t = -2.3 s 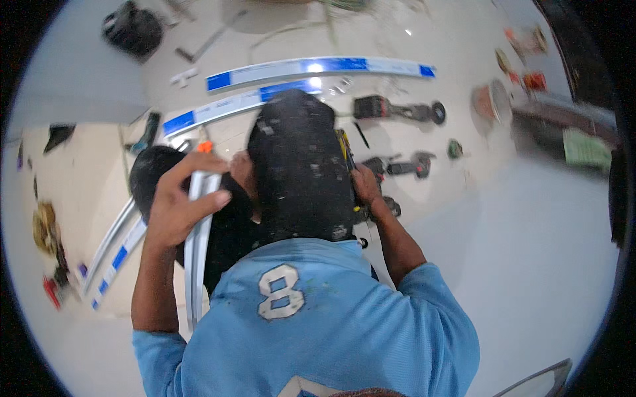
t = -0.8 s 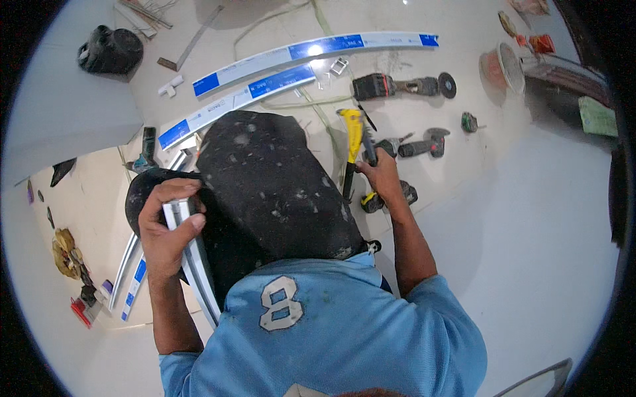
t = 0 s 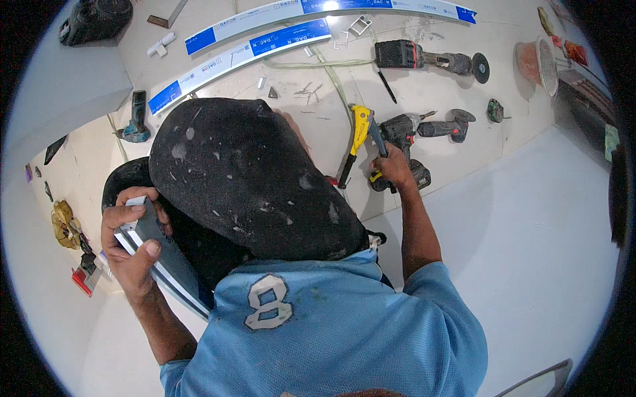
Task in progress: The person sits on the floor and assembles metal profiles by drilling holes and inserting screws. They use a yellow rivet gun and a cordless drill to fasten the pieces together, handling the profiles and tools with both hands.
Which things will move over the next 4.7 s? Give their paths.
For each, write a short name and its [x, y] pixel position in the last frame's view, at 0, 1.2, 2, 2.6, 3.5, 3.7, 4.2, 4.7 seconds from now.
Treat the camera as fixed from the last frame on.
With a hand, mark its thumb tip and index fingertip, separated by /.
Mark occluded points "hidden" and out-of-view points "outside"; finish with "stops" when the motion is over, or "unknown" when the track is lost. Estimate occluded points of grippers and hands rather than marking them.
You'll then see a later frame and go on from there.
short aluminium profile with blue-white film: [164, 263] [166, 259] [173, 260] [169, 260] [292, 285] [238, 310] stops
yellow hand rivet gun: [361, 134] [347, 140] [347, 140] [347, 140] [364, 136] [377, 158] hidden hidden
left hand: [159, 246]/[140, 205] [157, 246]/[138, 203] [165, 240]/[147, 199] [169, 236]/[149, 194] [316, 287]/[340, 249] [289, 188]/[314, 153] [208, 42]/[179, 30] [154, 67]/[203, 84]
right hand: [373, 162]/[376, 155] [370, 97]/[371, 93] [342, 102]/[342, 99] [344, 104]/[345, 101] [355, 138]/[367, 140] [370, 125]/[382, 126] [361, 113]/[388, 109] [362, 131]/[397, 134]

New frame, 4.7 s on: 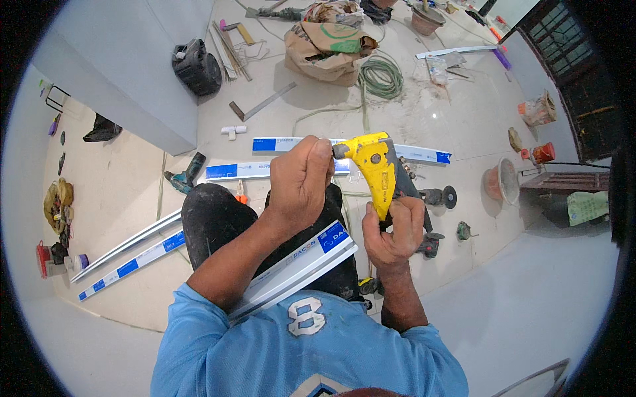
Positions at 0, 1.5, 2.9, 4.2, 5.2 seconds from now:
yellow hand rivet gun: [380, 177] [498, 155] [445, 177] [427, 183] [422, 168]
left hand: [325, 149]/[329, 164] [374, 167]/[381, 159] [396, 156]/[393, 153] [367, 158]/[360, 154] [363, 151]/[356, 154]
right hand: [371, 208]/[386, 205] [423, 186]/[400, 180] [460, 125]/[462, 133] [435, 116]/[429, 129] [421, 141]/[424, 137]

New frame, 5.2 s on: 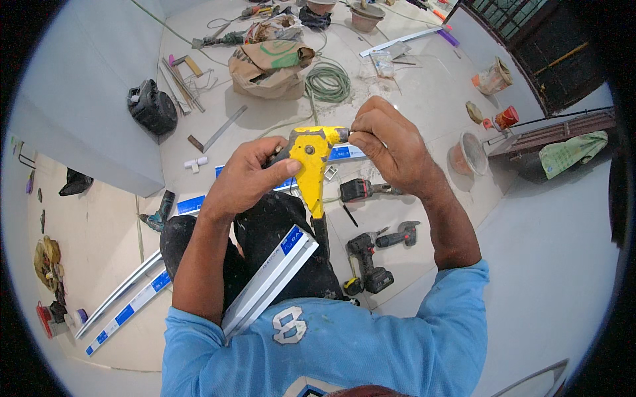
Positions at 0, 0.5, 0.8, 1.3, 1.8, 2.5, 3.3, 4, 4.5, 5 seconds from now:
yellow hand rivet gun: [311, 171] [294, 161] [291, 163] [293, 163] [295, 165] [297, 166] [282, 129] [290, 116] [280, 117] [146, 143]
small metal rivet: hidden [347, 123] [349, 122] [340, 123] [337, 124] [336, 126] [329, 82] [319, 69] hidden hidden
left hand: [301, 162]/[299, 165] [284, 153]/[285, 153] [279, 154]/[285, 152] [280, 154]/[285, 152] [283, 156]/[288, 154] [286, 159]/[290, 158] [255, 116]/[270, 113] [297, 115]/[288, 100] [270, 97]/[273, 100] [118, 115]/[158, 96]
right hand: [353, 140]/[355, 134] [353, 132]/[350, 111] [348, 134]/[352, 110] [352, 129]/[353, 120] [348, 129]/[349, 120] [341, 127]/[339, 123] [259, 166]/[258, 143] [280, 150]/[275, 153] [279, 163]/[293, 168] [376, 249]/[378, 244]

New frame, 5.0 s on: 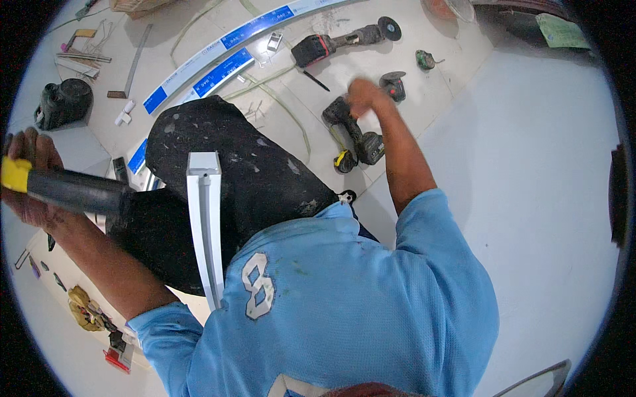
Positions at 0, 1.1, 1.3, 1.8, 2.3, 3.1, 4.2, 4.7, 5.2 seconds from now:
yellow hand rivet gun: [30, 179] [46, 172] [41, 179] [47, 174] [59, 139] [64, 128] [60, 130] [63, 126] [65, 128]
orange-handled pliers: [170, 171] [170, 171] [170, 171] [173, 160] [85, 78] [50, 95] [291, 113] [192, 182] [192, 182]
small metal rivet: hidden hidden hidden hidden [36, 96] [39, 82] hidden [48, 61] hidden
right hand: [359, 113]/[360, 106] [195, 169]/[192, 166] [196, 190]/[189, 180] [193, 159]/[194, 151] [150, 77]/[131, 55] [102, 83]/[91, 54] [291, 123]/[289, 121] [79, 27]/[103, 45] unknown

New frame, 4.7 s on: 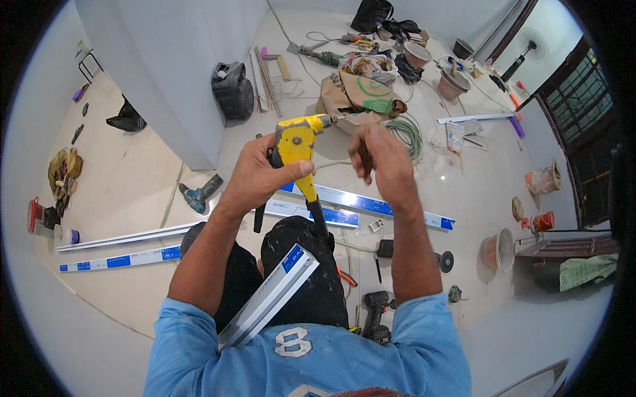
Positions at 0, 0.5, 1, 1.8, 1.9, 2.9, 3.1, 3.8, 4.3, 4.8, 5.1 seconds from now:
short aluminium profile with blue-white film: [266, 298] [266, 298] [266, 298] [266, 298] [266, 298] [266, 298] [266, 298] [266, 298] [258, 282] [224, 295] [196, 279]
yellow hand rivet gun: [299, 159] [300, 163] [300, 163] [310, 171] [310, 173] [296, 142] [283, 138] [355, 154] [365, 276] [372, 286] [375, 282]
small metal rivet: [337, 118] [333, 120] [333, 122] [345, 130] [344, 133] [316, 90] [304, 79] [317, 181] [325, 246] [330, 263] [333, 263]
left hand: [313, 167]/[304, 154] [314, 169]/[305, 155] [313, 169]/[308, 160] [323, 178]/[314, 165] [322, 179]/[314, 167] [301, 143]/[300, 135] [285, 132]/[292, 120] [318, 227]/[287, 166] [274, 282]/[290, 226] [279, 284]/[314, 250] [286, 287]/[319, 259]
right hand: [362, 133]/[352, 157] [335, 123]/[338, 123] [335, 128]/[337, 119] [345, 136]/[349, 127] [345, 138]/[350, 129] [304, 197]/[313, 179] [301, 178]/[303, 172] [363, 214]/[361, 147] [398, 334]/[370, 288] [420, 325]/[387, 280] [425, 321]/[393, 275]

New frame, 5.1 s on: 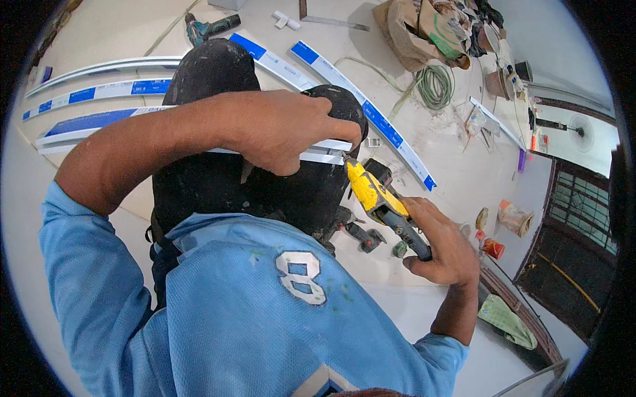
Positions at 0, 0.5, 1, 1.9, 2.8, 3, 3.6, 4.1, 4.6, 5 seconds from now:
short aluminium profile with blue-white film: [169, 111] [160, 113] [137, 114] [178, 112] [148, 102] [112, 73] hidden hidden hidden hidden
yellow hand rivet gun: [380, 198] [385, 194] [395, 186] [382, 198] [378, 174] [355, 126] [310, 117] [295, 119] stops
left hand: [284, 158]/[338, 142] [290, 159]/[345, 145] [296, 157]/[351, 146] [332, 209]/[342, 140] [296, 136]/[344, 118] [278, 85]/[329, 67] [221, 50]/[281, 46] [205, 69]/[272, 58] [223, 62]/[275, 56] [207, 75]/[265, 61]
right hand: [411, 266]/[403, 201] [425, 258]/[408, 196] [447, 240]/[425, 178] [412, 229]/[415, 200] [428, 206]/[433, 177] [403, 181]/[408, 156] [328, 169]/[355, 134] [302, 163]/[325, 125] [332, 143]/[352, 121] [334, 159]/[356, 126]

